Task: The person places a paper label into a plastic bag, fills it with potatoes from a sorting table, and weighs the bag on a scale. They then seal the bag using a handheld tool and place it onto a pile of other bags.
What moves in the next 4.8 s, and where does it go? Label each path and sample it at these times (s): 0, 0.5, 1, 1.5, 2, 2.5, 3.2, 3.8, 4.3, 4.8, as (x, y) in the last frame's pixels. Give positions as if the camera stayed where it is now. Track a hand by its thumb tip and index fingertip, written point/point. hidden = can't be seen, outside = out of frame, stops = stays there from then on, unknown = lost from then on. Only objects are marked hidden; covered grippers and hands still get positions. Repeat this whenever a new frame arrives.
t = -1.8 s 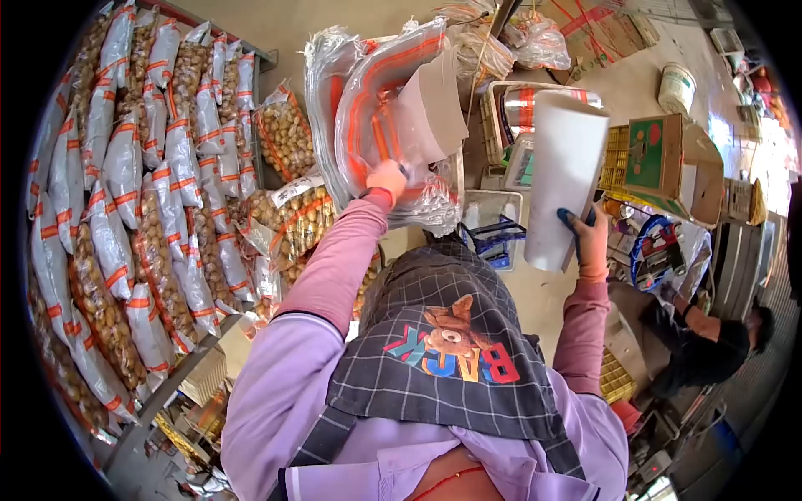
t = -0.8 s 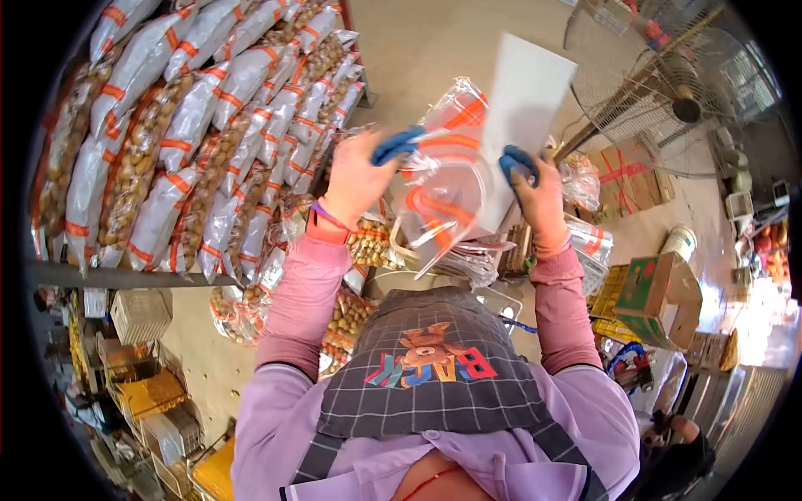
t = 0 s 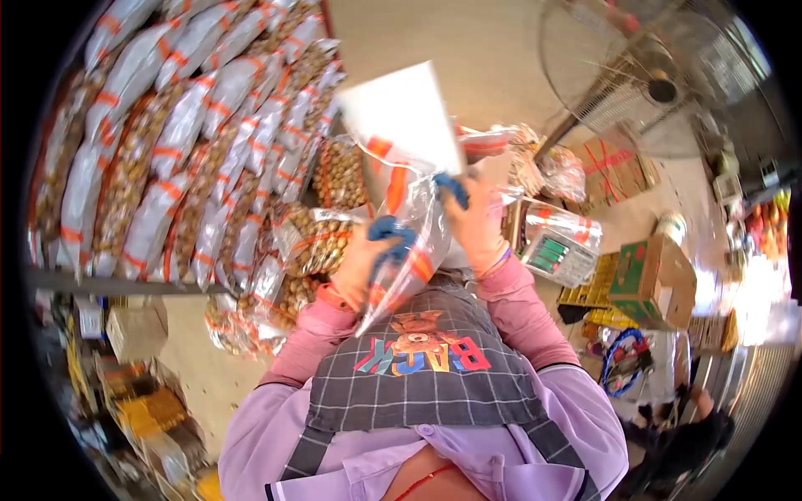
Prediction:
folded white paper label: (407, 138) (160, 305) (454, 187) (366, 239) (345, 233) (360, 157) (474, 169) (524, 196) (543, 178) (557, 178)
clear plastic bag with orange stripes: (403, 232) (179, 399) (307, 265) (362, 253) (347, 249) (378, 169) (509, 221) (546, 230) (542, 221) (586, 220)
left hand: (401, 240)/(403, 226) (163, 451)/(152, 451) (306, 285)/(298, 282) (375, 331)/(373, 310) (349, 337)/(353, 311) (320, 289)/(327, 284) (497, 245)/(503, 238) (541, 202)/(539, 208) (542, 184)/(533, 190) (570, 188)/(573, 196)
right hand: (443, 191)/(454, 181) (202, 346)/(195, 321) (405, 207)/(409, 197) (326, 250)/(325, 244) (279, 240)/(275, 233) (335, 150)/(334, 141) (539, 116)/(544, 116) (550, 148)/(554, 147) (537, 156)/(540, 153) (615, 222)/(613, 213)

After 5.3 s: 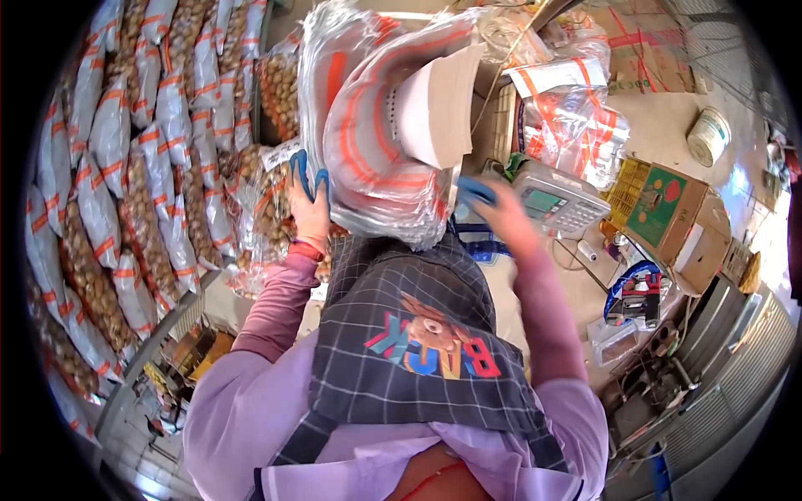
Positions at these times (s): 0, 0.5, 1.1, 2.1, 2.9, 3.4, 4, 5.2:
clear plastic bag with orange stripes: (376, 138) (365, 160) (362, 167) (345, 151) (222, 363) (245, 425) (239, 391) (239, 349)
left hand: (332, 176)/(311, 154) (372, 212)/(350, 183) (353, 209)/(347, 186) (366, 231)/(364, 208) (244, 403)/(237, 387) (233, 429)/(223, 422) (213, 396)/(207, 392) (233, 373)/(222, 366)
right hand: (479, 206)/(480, 185) (397, 177)/(396, 176) (397, 169)/(398, 169) (375, 149)/(372, 145) (221, 433)/(211, 420) (218, 444)/(216, 441) (239, 402)/(235, 392) (245, 325)/(243, 317)

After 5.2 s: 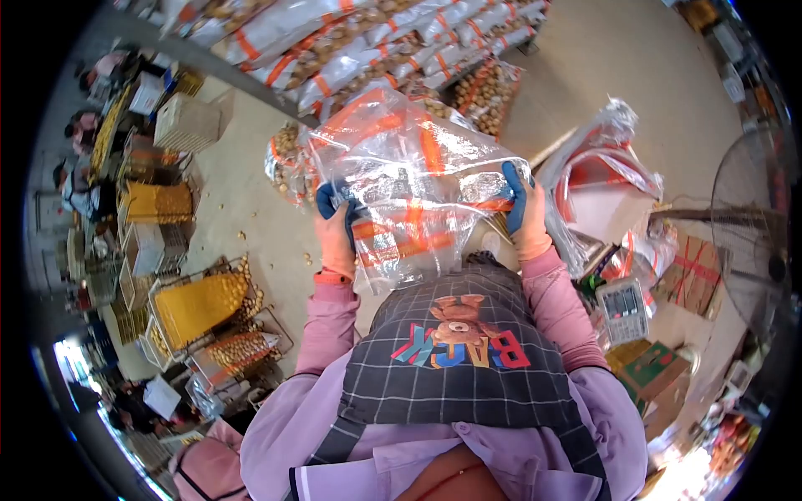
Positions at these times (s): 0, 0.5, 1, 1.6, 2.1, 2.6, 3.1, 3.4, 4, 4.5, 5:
clear plastic bag with orange stripes: (407, 188) (475, 196) (491, 202) (498, 254) (487, 144) (479, 170) (480, 138) (454, 168) (530, 182) (625, 224) (641, 295)
folded white paper label: hidden (620, 198) (615, 200) (604, 164) (550, 137) (558, 232) (454, 182) (452, 173) (536, 150) (624, 125) (680, 231)
clear plastic bag with orange stripes: hidden hidden hidden hidden hidden hidden hidden hidden (382, 153) (534, 196) (634, 238)
left hand: (353, 199)/(343, 178) (453, 182)/(459, 166) (476, 197)/(481, 184) (525, 174)/(534, 176) (510, 223)/(505, 199) (456, 192)/(449, 163) (490, 232)/(497, 204) (442, 314)/(467, 274) (454, 226)/(462, 222) (601, 320)/(611, 313) (635, 198)/(630, 204)
right hand: (503, 179)/(495, 174) (595, 217)/(595, 211) (596, 239)/(595, 232) (653, 255)/(662, 235) (519, 186)/(532, 178) (562, 226)/(560, 211) (475, 164)/(470, 158) (496, 153)/(485, 139) (540, 159)/(552, 161) (625, 138)/(621, 140) (678, 224)/(672, 223)

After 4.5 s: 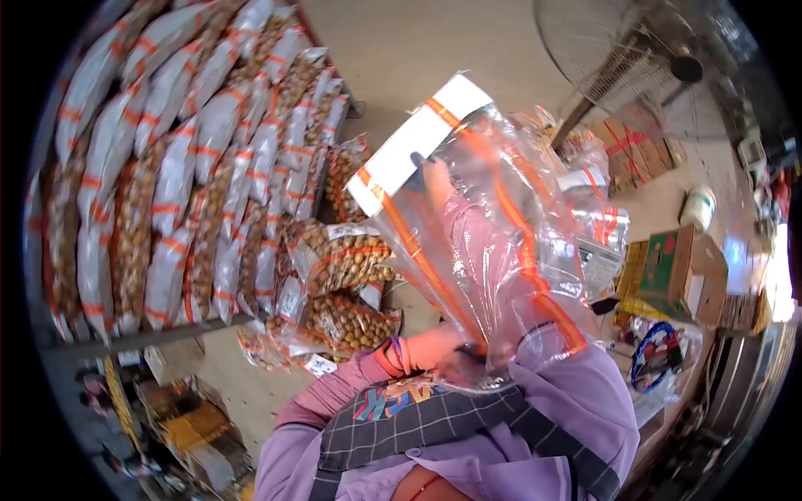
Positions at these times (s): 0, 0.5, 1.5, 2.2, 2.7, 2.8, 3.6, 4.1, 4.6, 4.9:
clear plastic bag with orange stripes: (476, 232) (577, 245) (596, 272) (633, 259) (557, 209) stops
folded white paper label: (417, 142) (560, 157) (551, 220) (619, 185) (618, 225) stops
clear plastic bag with orange stripes: (360, 304) (487, 242) (503, 225) (505, 244) (470, 262) (422, 256) (274, 374) (276, 367) (279, 375) (298, 369)
left hand: (472, 366)/(486, 348) (451, 215)/(458, 219) (479, 220)/(484, 225) (486, 231)/(491, 232) (433, 245)/(434, 229) (412, 254)/(410, 236) (305, 401)/(300, 397) (295, 396)/(292, 387) (289, 379)/(289, 370) (306, 378)/(305, 372)
right hand: (421, 155)/(426, 157) (562, 146)/(558, 148) (641, 209)/(637, 202) (662, 306)/(660, 295) (583, 247)/(582, 231) (474, 273)/(471, 240) (289, 404)/(290, 390) (286, 378)/(284, 374) (307, 392)/(297, 374) (311, 367)/(308, 359)

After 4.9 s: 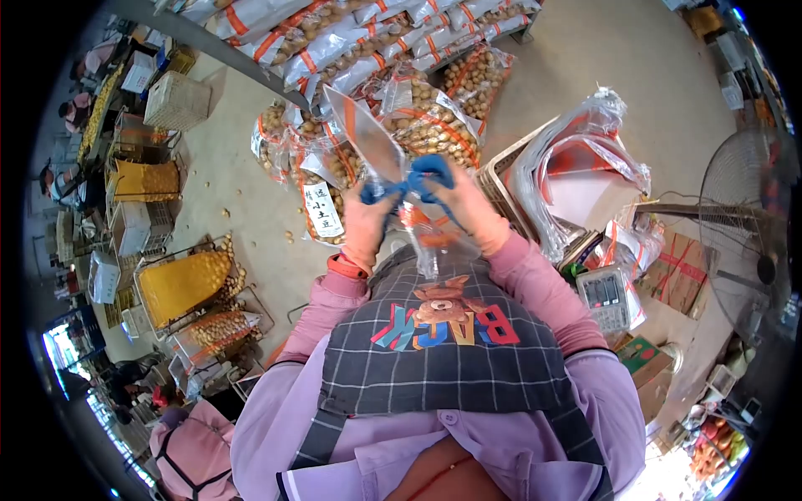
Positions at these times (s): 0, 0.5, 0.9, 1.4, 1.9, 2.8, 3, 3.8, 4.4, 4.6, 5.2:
clear plastic bag with orange stripes: (395, 175) (409, 192) (450, 203) (445, 189) (432, 226) (388, 190) (365, 180) (427, 147) (508, 150) (544, 216) (611, 315)
folded white paper label: hidden (605, 190) (589, 190) (648, 182) (520, 201) (454, 134) (466, 219) (397, 150) (502, 98) (538, 102) (648, 233)
left hand: (397, 191)/(394, 185) (366, 173)/(356, 147) (436, 174)/(426, 156) (477, 208)/(485, 199) (478, 189)/(482, 187) (337, 173)/(325, 161) (312, 171)/(308, 171) (398, 243)/(417, 216) (415, 228)/(420, 206) (483, 316)/(502, 301) (648, 229)/(644, 236)
right hand: (420, 185)/(419, 174) (554, 204)/(558, 194) (569, 210)/(570, 205) (690, 202)/(692, 191) (558, 242)/(561, 229) (452, 127)/(460, 121) (449, 194)/(446, 189) (380, 142)/(391, 143) (505, 104)/(505, 106) (560, 107)/(545, 111) (686, 330)/(682, 319)

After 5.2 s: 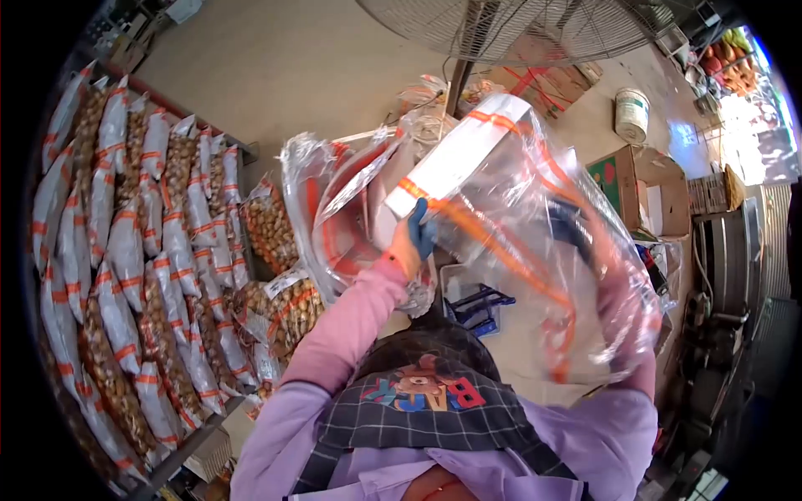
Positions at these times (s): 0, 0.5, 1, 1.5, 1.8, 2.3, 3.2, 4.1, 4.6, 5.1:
clear plastic bag with orange stripes: (533, 232) (411, 321) stops
folded white paper label: (457, 153) (474, 129) (474, 129) hidden hidden hidden hidden hidden hidden hidden
clear plastic bag with orange stripes: (345, 213) (345, 213) (322, 192) (280, 402) (307, 454) (261, 483) (293, 458) (310, 454) (314, 439) (308, 430)
left hand: (426, 198)/(433, 206) (454, 175)/(440, 156) (245, 218)/(249, 212) (272, 468)/(265, 460) (305, 498)/(299, 493) outside (298, 493)/(294, 482) (305, 492)/(292, 491) (310, 482)/(308, 477) (298, 467)/(283, 460)
right hand: (575, 219)/(560, 208) (580, 343)/(577, 338) (376, 229)/(381, 206) (334, 395)/(339, 399) (341, 430)/(337, 427) (337, 493)/(314, 491) (314, 497)/(300, 486) (303, 486)/(300, 483) (319, 482)/(312, 477) (289, 448)/(289, 441)

